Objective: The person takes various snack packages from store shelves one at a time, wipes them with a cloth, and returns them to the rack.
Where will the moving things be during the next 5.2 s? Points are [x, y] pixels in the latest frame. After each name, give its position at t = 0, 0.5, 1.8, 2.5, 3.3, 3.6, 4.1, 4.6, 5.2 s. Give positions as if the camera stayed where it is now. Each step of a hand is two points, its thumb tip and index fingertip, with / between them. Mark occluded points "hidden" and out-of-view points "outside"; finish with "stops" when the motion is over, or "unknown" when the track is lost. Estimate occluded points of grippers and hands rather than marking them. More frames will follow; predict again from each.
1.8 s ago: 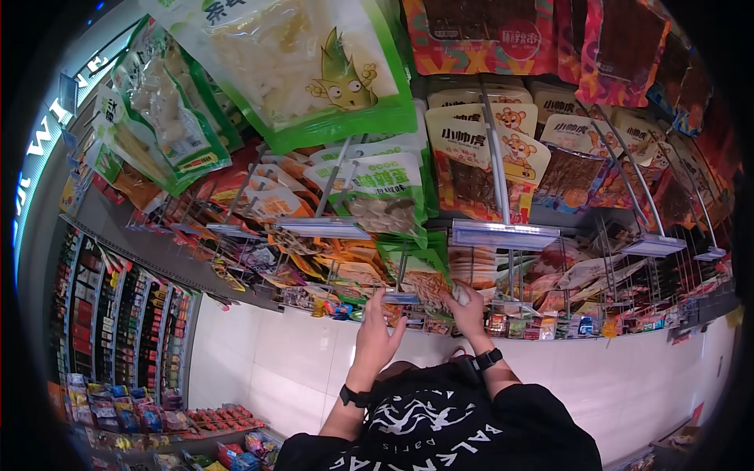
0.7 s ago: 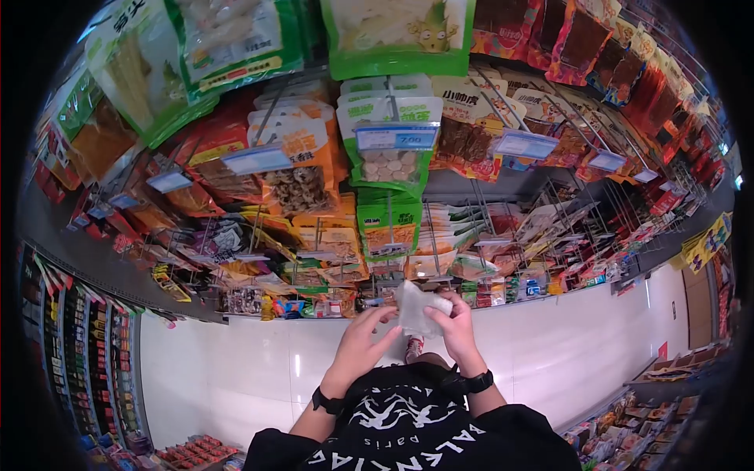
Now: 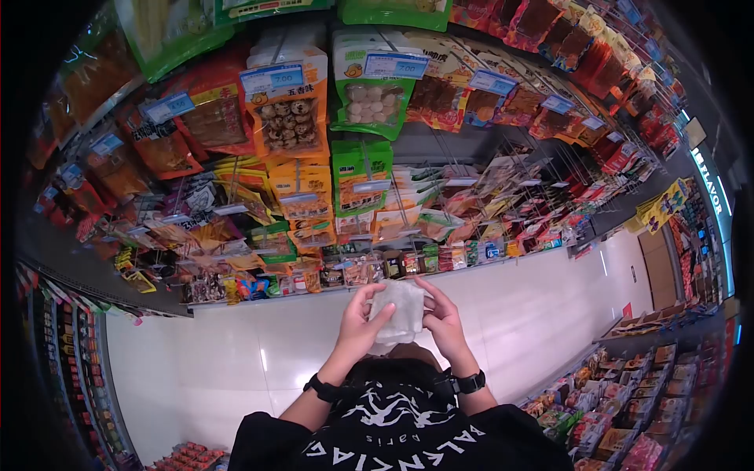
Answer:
white cloth: [397, 311] [454, 327] [563, 347] [578, 319] [589, 267] [583, 247] [580, 233] [569, 303] [572, 338]
clear snack pack with black label: hidden [492, 183] [492, 183] [492, 183] [492, 183] [493, 181] [541, 213] [545, 267] [556, 322]
left hand: [393, 306]/[384, 287] [453, 319]/[448, 304] [558, 347]/[554, 341] [575, 309]/[578, 311] [513, 214]/[496, 203] [495, 183]/[482, 176] [549, 221]/[543, 219] [547, 298]/[559, 284] [562, 353]/[561, 326]
right hand: [420, 318]/[415, 279] [479, 334]/[473, 319] [565, 354]/[581, 340] [584, 315]/[583, 309] [595, 266]/[594, 261] [588, 247]/[587, 243] [583, 234]/[582, 234] [571, 312]/[574, 310] [576, 338]/[579, 346]

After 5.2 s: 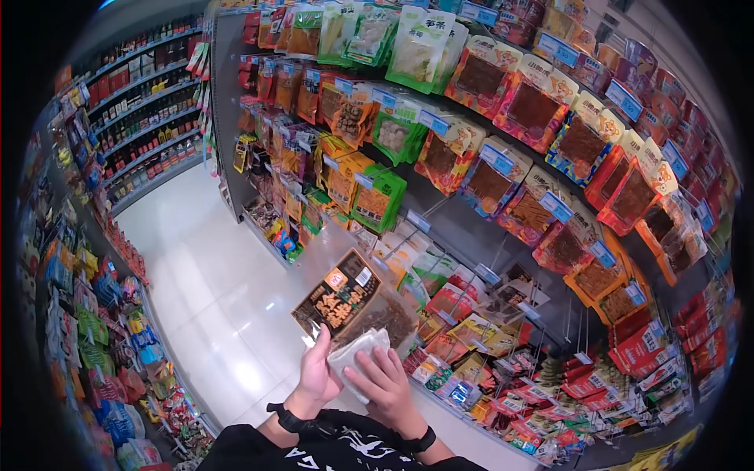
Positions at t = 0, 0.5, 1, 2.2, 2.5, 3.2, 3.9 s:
white cloth: [357, 359] [410, 365] [375, 369] [344, 358] [413, 324] [454, 342] [505, 329]
clear snack pack with black label: [351, 304] [350, 317] [350, 312] [363, 311] [375, 336] [446, 309] [493, 317]
left hand: [321, 326]/[353, 317] [313, 326]/[341, 317] [339, 367]/[342, 320] [316, 347]/[354, 341] [340, 362]/[372, 353] [441, 353]/[440, 323] [499, 308]/[495, 286]
right hand: [369, 385]/[349, 368] [421, 354]/[413, 339] [366, 382]/[374, 365] [349, 385]/[341, 355] [403, 344]/[414, 313] [441, 350]/[453, 329] [501, 322]/[496, 321]

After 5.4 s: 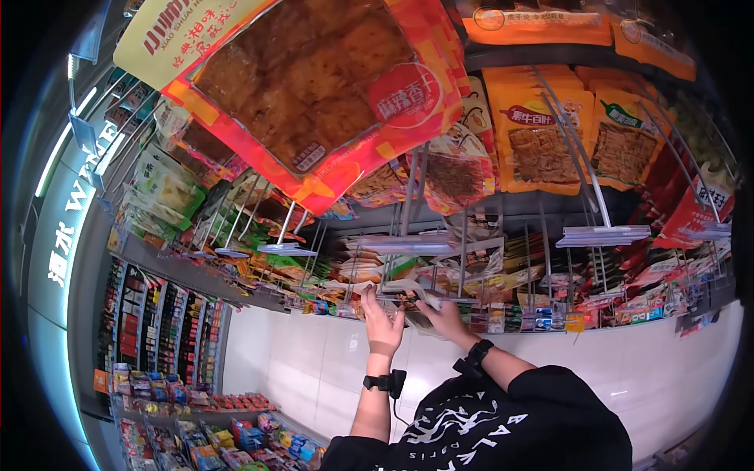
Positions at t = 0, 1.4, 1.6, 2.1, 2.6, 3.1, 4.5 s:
white cloth: [429, 300] [433, 272] [428, 267] [477, 294] [490, 274] [490, 321] [349, 421]
clear snack pack with black label: [410, 304] [413, 282] [405, 274] [412, 266] stops
clear snack pack with black label: [477, 259] [477, 259] [477, 259] [477, 259] [464, 265] [467, 308] [359, 388]
left hand: [402, 309]/[372, 287] [401, 308]/[374, 287] [401, 308]/[374, 287] [401, 308]/[374, 288] [399, 309]/[372, 288] [395, 346]/[367, 322] [338, 410]/[359, 408]
right hand: [418, 305]/[419, 295] [420, 273]/[423, 265] [419, 264]/[424, 253] [471, 297]/[475, 288] [490, 285]/[488, 271] [476, 325]/[478, 318] [357, 434]/[339, 419]

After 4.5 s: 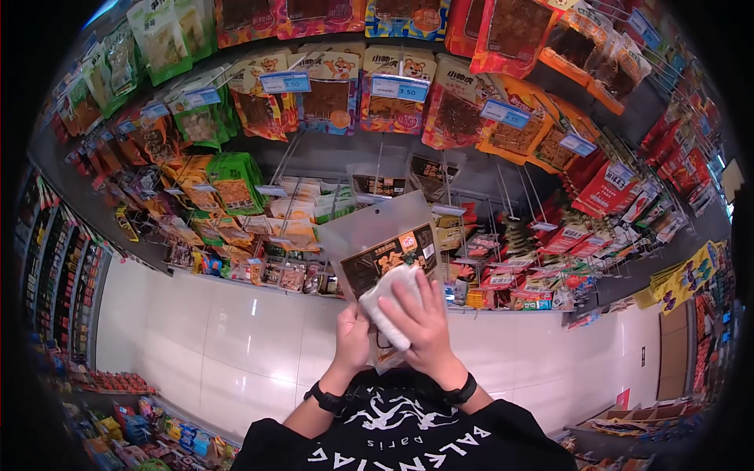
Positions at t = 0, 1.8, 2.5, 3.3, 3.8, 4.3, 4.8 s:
white cloth: [390, 303] [369, 351] [390, 328] [430, 276] [422, 305] [488, 264] [487, 237]
clear snack pack with black label: [383, 271] [354, 240] [382, 250] [408, 286] [394, 267] [458, 260] [456, 240]
left hand: [359, 301]/[379, 300] [354, 301]/[379, 284] [346, 287]/[393, 275] [390, 316]/[410, 303] [414, 319]/[388, 272] [437, 293]/[429, 268] [468, 233]/[461, 198]
right hand: [392, 326]/[381, 299] [375, 369]/[361, 346] [388, 349]/[378, 328] [418, 291]/[426, 255] [396, 302]/[407, 275] [475, 262]/[479, 252] [473, 237]/[471, 228]

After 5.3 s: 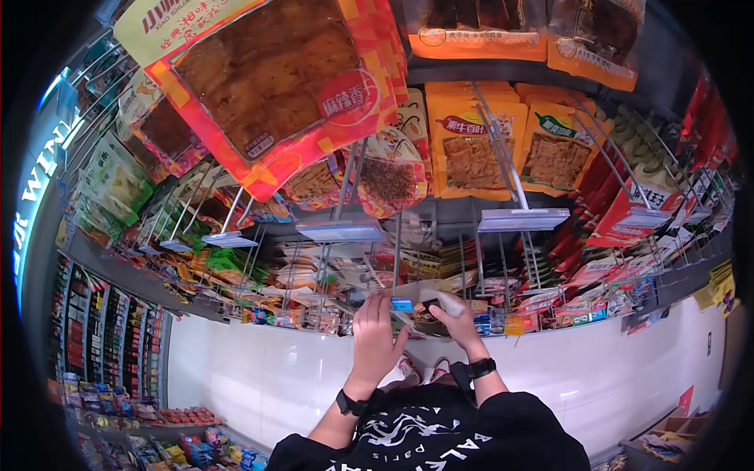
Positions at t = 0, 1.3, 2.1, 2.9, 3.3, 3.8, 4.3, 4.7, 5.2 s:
white cloth: [449, 304] [447, 306] [497, 470] outside outside outside [549, 469] [573, 447] [596, 408]
clear snack pack with black label: [424, 304] [408, 257] stops
left hand: [408, 327]/[388, 295] [398, 338]/[382, 304] [344, 435]/[343, 426] [324, 427]/[324, 420] [360, 457]/[364, 454] [423, 457]/[421, 448] unknown
right hand: [430, 310]/[431, 295] [444, 309]/[449, 298] [491, 467]/[499, 467] outside outside outside unknown

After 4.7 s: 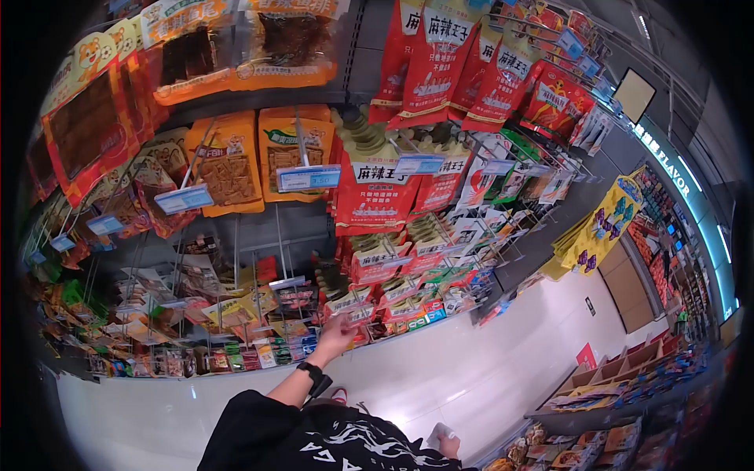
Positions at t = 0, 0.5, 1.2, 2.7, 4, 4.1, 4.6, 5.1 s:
white cloth: [441, 436] [445, 394] [485, 371] [507, 411] [434, 434] [426, 436] [413, 437] [422, 442]
red crown-topped snack pack: [376, 261] [376, 262] [384, 283] [494, 383] [365, 404] [365, 400] [371, 396] [377, 399]
left hand: [356, 334]/[350, 319] [366, 274]/[351, 263] [387, 288]/[385, 292] [487, 416]/[483, 398] [398, 434]/[392, 405] [381, 443]/[391, 406] [379, 440]/[388, 406] [375, 452]/[382, 408]
right hand: [437, 437]/[442, 433] [442, 396]/[444, 391] [484, 372]/[484, 367] [508, 415]/[504, 412] [437, 440]/[426, 435] [432, 442]/[417, 440] [421, 440]/[402, 438] [433, 441]/[417, 443]

